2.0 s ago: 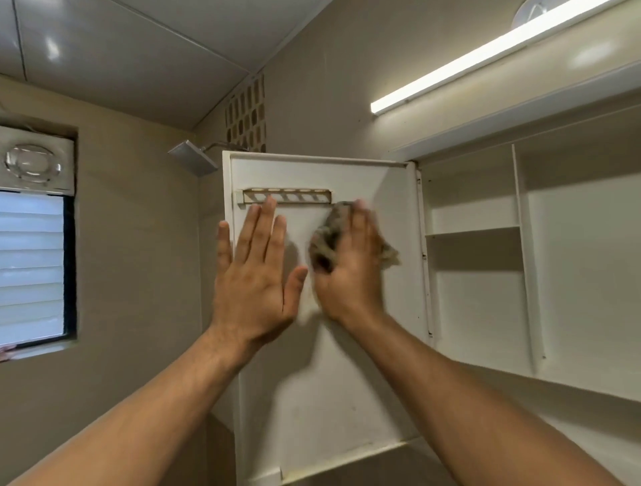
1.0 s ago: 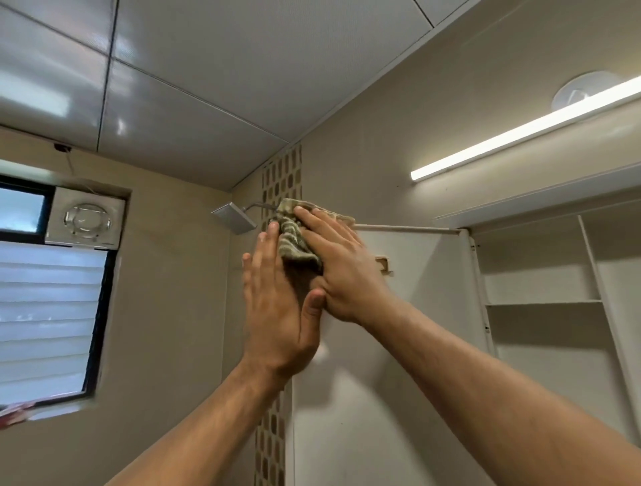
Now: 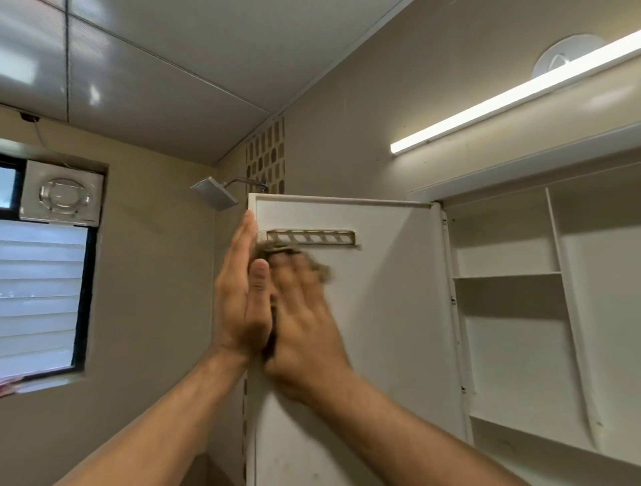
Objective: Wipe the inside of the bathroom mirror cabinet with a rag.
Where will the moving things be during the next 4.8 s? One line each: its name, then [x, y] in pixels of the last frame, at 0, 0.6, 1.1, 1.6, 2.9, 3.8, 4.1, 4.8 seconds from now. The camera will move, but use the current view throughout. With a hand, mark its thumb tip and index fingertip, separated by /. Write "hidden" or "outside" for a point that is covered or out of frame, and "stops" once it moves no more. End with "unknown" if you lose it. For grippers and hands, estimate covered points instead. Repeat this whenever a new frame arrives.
green checked rag: [285, 266] [405, 296] [430, 367] [443, 378] [312, 426] outside outside outside
left hand: [258, 256]/[248, 220] [307, 311]/[280, 257] [304, 379]/[279, 322] [303, 383]/[281, 327] [235, 426]/[234, 398] outside/[274, 440] outside/[291, 444] [405, 401]/[415, 350]
right hand: [265, 331]/[272, 262] [360, 310]/[406, 280] [399, 386]/[446, 346] [431, 402]/[460, 354] [304, 468]/[292, 407] outside outside outside

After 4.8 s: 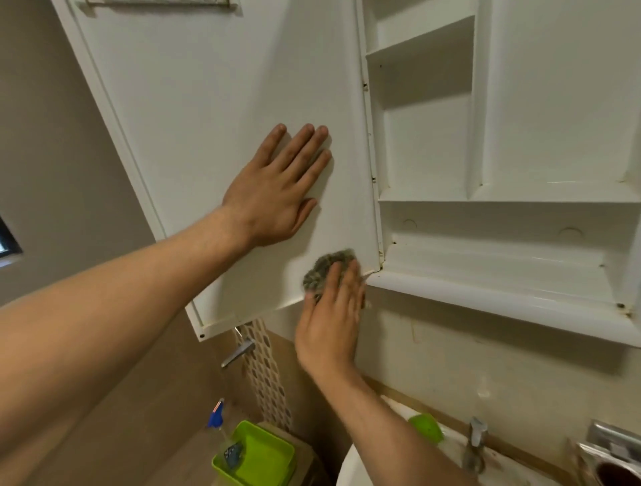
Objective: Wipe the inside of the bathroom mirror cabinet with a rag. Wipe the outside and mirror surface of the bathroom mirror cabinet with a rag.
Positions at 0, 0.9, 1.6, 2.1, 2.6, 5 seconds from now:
green checked rag: [330, 275] [350, 257] [328, 114] [275, 289] [284, 309] hidden
left hand: [316, 194]/[324, 144] [310, 212]/[323, 168] [250, 191]/[243, 135] [244, 219]/[251, 168] [236, 233]/[240, 179] unknown
right hand: [312, 290]/[338, 262] [361, 256]/[365, 225] [313, 139]/[329, 100] [288, 313]/[255, 291] [308, 330]/[276, 302] unknown

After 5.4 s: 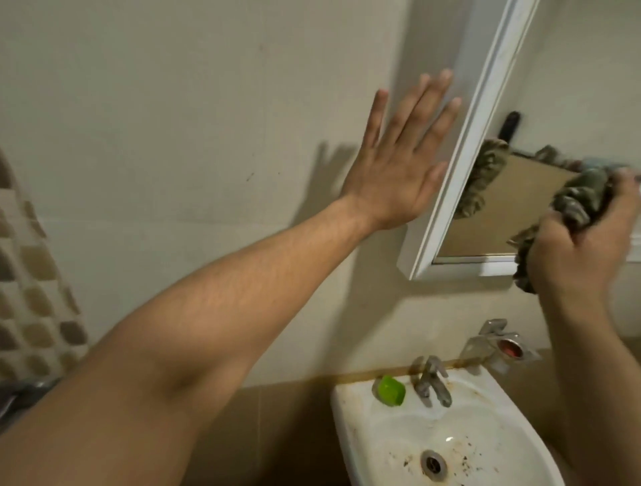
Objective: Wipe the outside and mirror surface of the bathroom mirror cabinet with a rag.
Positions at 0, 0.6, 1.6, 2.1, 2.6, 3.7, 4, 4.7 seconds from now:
green checked rag: hidden outside [482, 126] [430, 234] [421, 267] outside outside outside

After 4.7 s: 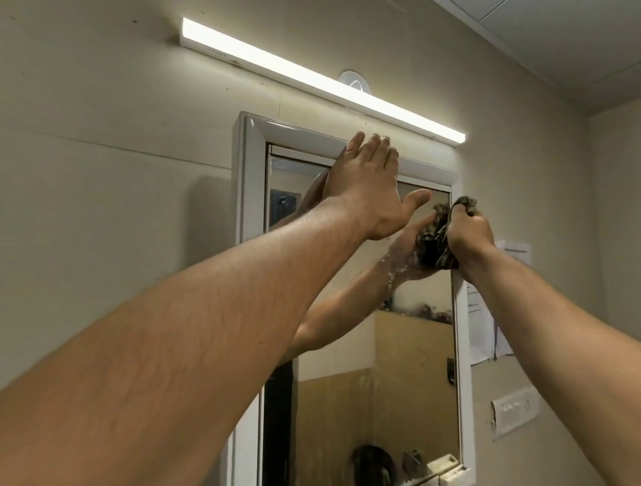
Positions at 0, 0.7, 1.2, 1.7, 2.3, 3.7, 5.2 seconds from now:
green checked rag: [456, 230] [377, 200] [323, 204] [386, 194] [422, 266] [350, 299] [306, 202]
left hand: [423, 189]/[392, 140] [379, 158]/[356, 106] [293, 103]/[280, 70] [265, 136]/[244, 103] [293, 190]/[264, 147] [351, 305]/[328, 236] [255, 232]/[236, 187]
right hand: [457, 203]/[451, 209] [333, 226]/[341, 177] [267, 244]/[272, 191] [342, 168]/[382, 149] [399, 243]/[426, 223] [305, 351]/[299, 292] [276, 225]/[282, 173]

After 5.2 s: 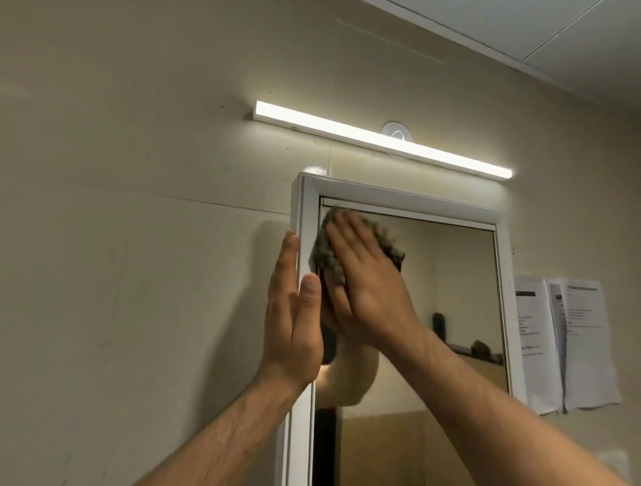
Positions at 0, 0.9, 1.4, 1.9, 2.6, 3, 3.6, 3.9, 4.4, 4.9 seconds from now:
green checked rag: [353, 246] [410, 244] [430, 226] [503, 334] [523, 422] [532, 482] outside outside outside outside
left hand: [311, 274]/[296, 235] [345, 286]/[316, 234] [420, 260]/[404, 197] [494, 334]/[480, 266] outside/[529, 425] outside/[525, 460] outside/[461, 465] outside outside [323, 457]/[319, 383]
right hand: [327, 265]/[333, 220] [368, 239]/[399, 204] [393, 250]/[398, 203] [497, 316]/[526, 294] [516, 410]/[512, 397] [535, 453]/[517, 448] outside outside outside outside

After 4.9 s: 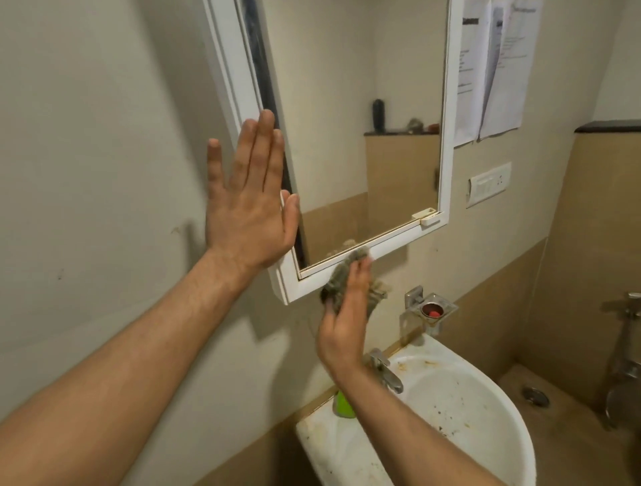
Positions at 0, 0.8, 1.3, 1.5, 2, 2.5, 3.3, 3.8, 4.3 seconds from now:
green checked rag: [351, 284] [296, 271] [281, 142] [336, 149] [308, 278] [366, 192] [427, 181] [345, 168] [334, 121]
left hand: [289, 190]/[269, 123] [261, 151]/[243, 93] [260, 146]/[242, 93] [272, 149]/[248, 98] [275, 150]/[248, 105] [282, 161]/[250, 117] [381, 214]/[379, 149] [325, 162]/[290, 95] [288, 141]/[232, 102]
right hand: [333, 295]/[358, 258] [277, 300]/[285, 248] [255, 173]/[264, 120] [322, 167]/[348, 125] [290, 309]/[294, 258] [347, 195]/[372, 161] [402, 180]/[435, 158] [316, 218]/[319, 165] [305, 146]/[324, 92]

